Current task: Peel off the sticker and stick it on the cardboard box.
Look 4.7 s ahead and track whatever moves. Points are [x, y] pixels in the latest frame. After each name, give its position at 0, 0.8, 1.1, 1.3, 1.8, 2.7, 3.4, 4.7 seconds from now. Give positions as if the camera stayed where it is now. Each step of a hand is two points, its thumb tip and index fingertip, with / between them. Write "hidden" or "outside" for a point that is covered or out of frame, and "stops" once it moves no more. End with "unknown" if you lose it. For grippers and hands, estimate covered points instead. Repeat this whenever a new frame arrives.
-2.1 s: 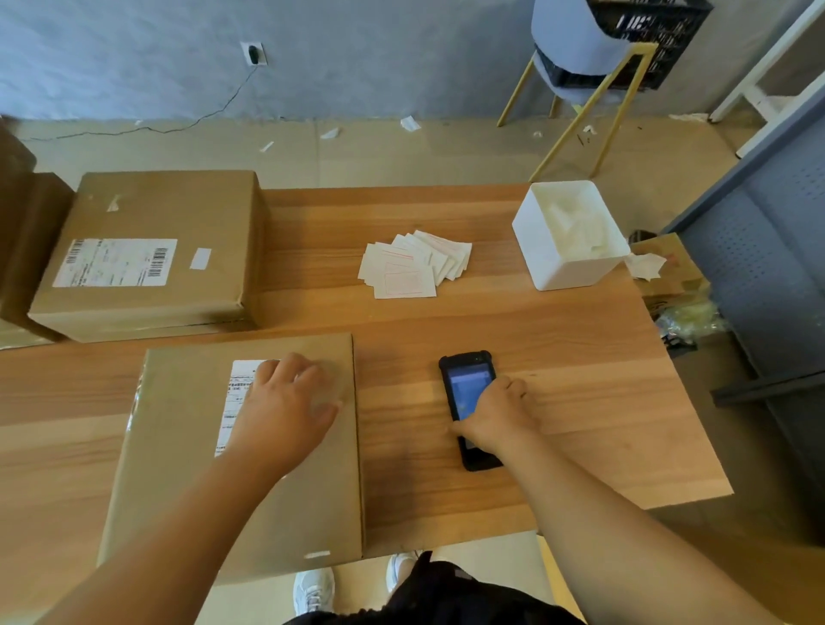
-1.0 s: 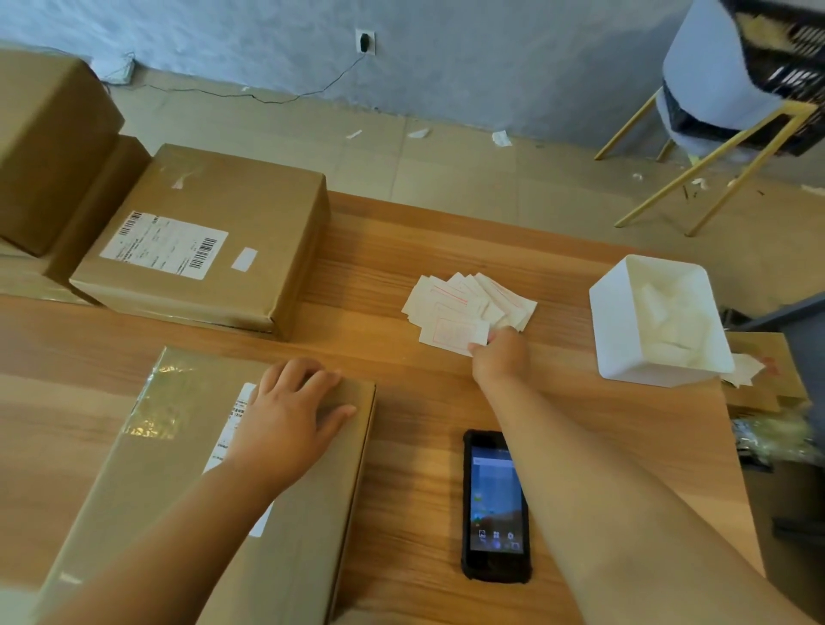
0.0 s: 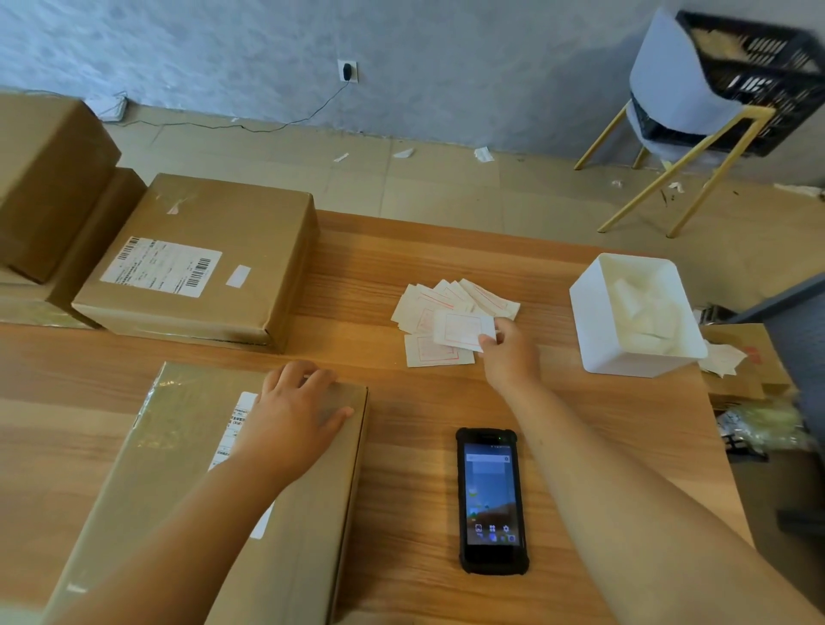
white sticker with red print: [464, 330] [356, 354] [279, 352] [236, 370] [195, 381] [197, 365] [193, 389] [369, 467]
left hand: [349, 408]/[335, 375] [306, 368]/[312, 371] [240, 389]/[245, 396] [195, 409]/[204, 419] [164, 421]/[174, 430] [170, 411]/[174, 426] [183, 421]/[174, 433] [303, 439]/[300, 463]
right hand: [487, 333]/[477, 325] [410, 326]/[418, 309] [308, 365]/[344, 351] [270, 380]/[259, 370] [240, 405]/[234, 360] [245, 392]/[239, 345] [236, 403]/[241, 367] [442, 443]/[425, 448]

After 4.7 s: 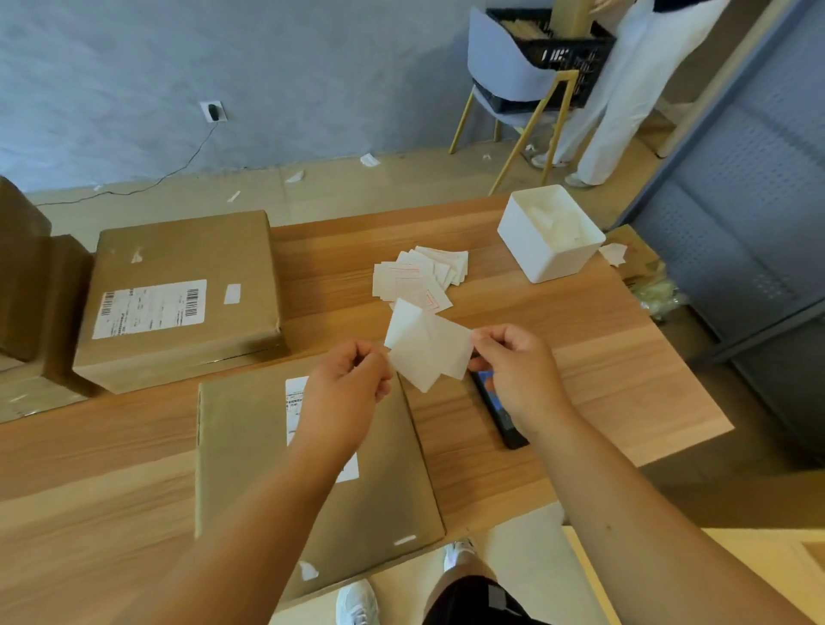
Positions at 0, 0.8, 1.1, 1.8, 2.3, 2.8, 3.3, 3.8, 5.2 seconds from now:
white sticker with red print: [445, 345] [611, 265] [628, 245] [592, 265] [451, 346] [333, 445] [287, 517] [268, 541] [265, 542]
translucent sticker backing paper: [411, 345] [522, 243] [595, 192] hidden hidden hidden hidden hidden hidden
left hand: [378, 362]/[392, 368] [519, 243]/[521, 236] [578, 197]/[587, 197] [554, 256]/[562, 257] [442, 357]/[442, 340] [289, 460]/[307, 452] [240, 533]/[214, 508] [221, 557]/[221, 532] [207, 576]/[208, 547]
right hand: [476, 329]/[467, 336] [617, 249]/[618, 257] [632, 230]/[638, 235] [593, 249]/[594, 254] [441, 333]/[431, 341] [367, 433]/[359, 423] [332, 497]/[321, 493] [304, 528]/[297, 519] [334, 522]/[336, 492]

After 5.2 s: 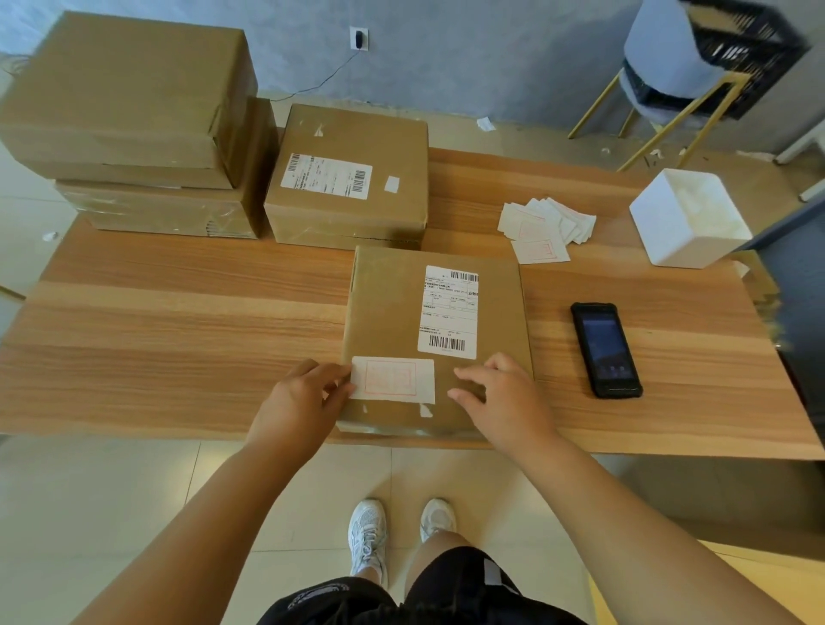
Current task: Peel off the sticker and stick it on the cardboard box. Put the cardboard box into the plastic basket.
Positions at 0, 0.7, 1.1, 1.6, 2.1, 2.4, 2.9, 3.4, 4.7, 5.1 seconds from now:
large cardboard box with shipping label: [437, 338] [432, 345] [416, 319] outside outside outside outside outside outside outside
white sticker with red print: [393, 379] [387, 389] [387, 393] outside outside outside outside outside hidden hidden
left hand: [348, 385]/[349, 367] [365, 296]/[356, 324] [324, 304]/[321, 312] outside outside outside outside outside outside outside
right hand: [450, 385]/[451, 366] [503, 285]/[505, 306] [478, 237]/[477, 239] [53, 200]/[52, 195] outside outside outside outside outside outside

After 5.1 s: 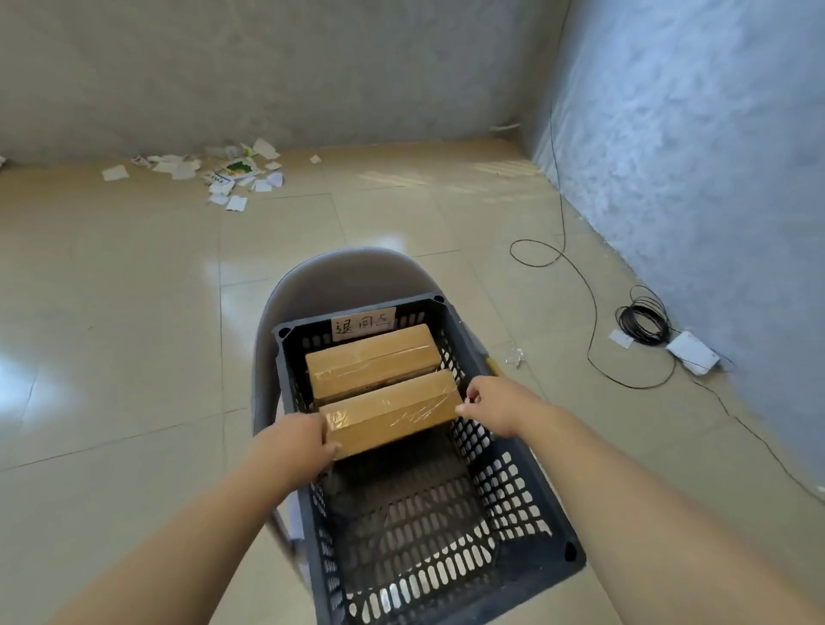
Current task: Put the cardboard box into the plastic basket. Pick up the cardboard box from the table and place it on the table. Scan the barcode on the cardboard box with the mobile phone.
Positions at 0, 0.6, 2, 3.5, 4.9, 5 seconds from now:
large cardboard box with shipping label: [391, 415] [361, 482] hidden hidden hidden hidden
left hand: [341, 437]/[327, 435] outside/[381, 598] unknown
right hand: [455, 405]/[464, 400] outside unknown

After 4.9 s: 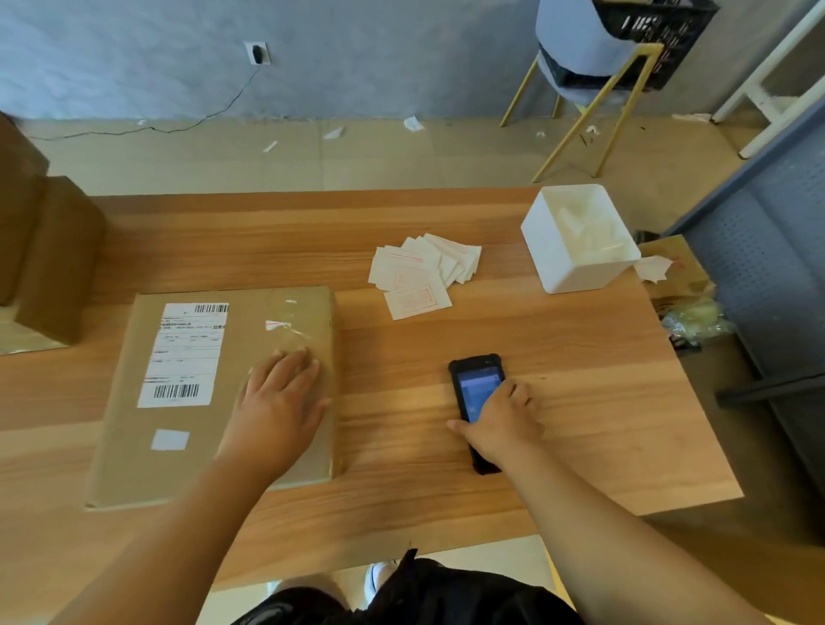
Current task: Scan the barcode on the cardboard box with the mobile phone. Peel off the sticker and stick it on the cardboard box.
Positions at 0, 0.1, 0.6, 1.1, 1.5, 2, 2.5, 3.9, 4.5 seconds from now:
black mobile phone: [485, 412] [483, 413] [380, 361] [257, 412] [254, 431] [363, 410] [486, 423] [485, 414] [485, 414]
white sticker with red print: [418, 299] [418, 299] [418, 299] [418, 299] [418, 299] [418, 299] [418, 299] [423, 301] [442, 289]
left hand: [328, 401]/[312, 374] [329, 401]/[312, 373] [233, 443]/[233, 420] [137, 462]/[111, 415] [140, 463]/[115, 415] [194, 427]/[192, 397] [314, 401]/[308, 357] [322, 350]/[300, 334] [325, 357]/[309, 327]
right hand: [445, 421]/[509, 381] [446, 422]/[503, 388] [354, 393]/[386, 321] [258, 459]/[273, 373] [260, 480]/[259, 399] [332, 437]/[385, 388] [456, 427]/[502, 410] [440, 301]/[444, 309] [460, 297]/[466, 280]

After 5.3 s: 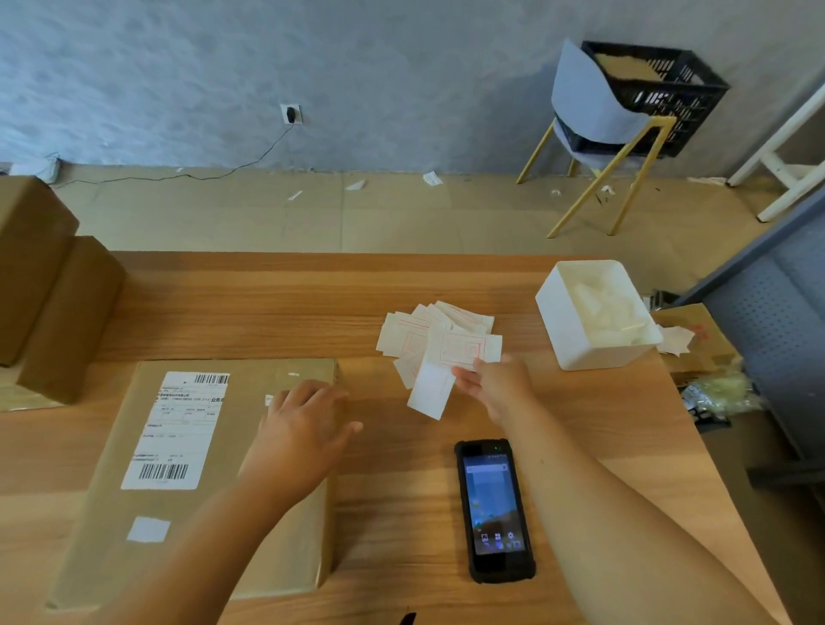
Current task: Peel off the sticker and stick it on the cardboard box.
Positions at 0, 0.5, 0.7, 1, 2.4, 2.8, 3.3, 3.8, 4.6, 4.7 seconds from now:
white sticker with red print: [464, 349] [449, 358] [444, 356] [422, 362] [498, 357] [514, 355] [455, 355] [292, 367] [203, 442] [195, 444]
white sticker with faint red print: [432, 387] [433, 365] [426, 365] [398, 370] [423, 357] [435, 355] hidden hidden hidden hidden
left hand: [358, 421]/[347, 390] [329, 439]/[319, 410] [333, 435]/[324, 407] [371, 389]/[358, 358] [403, 358]/[404, 328] [419, 357]/[399, 334] [402, 344]/[408, 340] [269, 401]/[272, 402] [185, 475]/[182, 492] [182, 475]/[180, 493]
right hand: [471, 364]/[472, 353] [470, 359]/[467, 355] [465, 355]/[465, 353] [448, 359]/[441, 352] [514, 353]/[516, 348] [530, 353]/[531, 349] [476, 359]/[477, 346] [326, 392]/[340, 384] [257, 448]/[253, 422] [254, 448]/[249, 418]

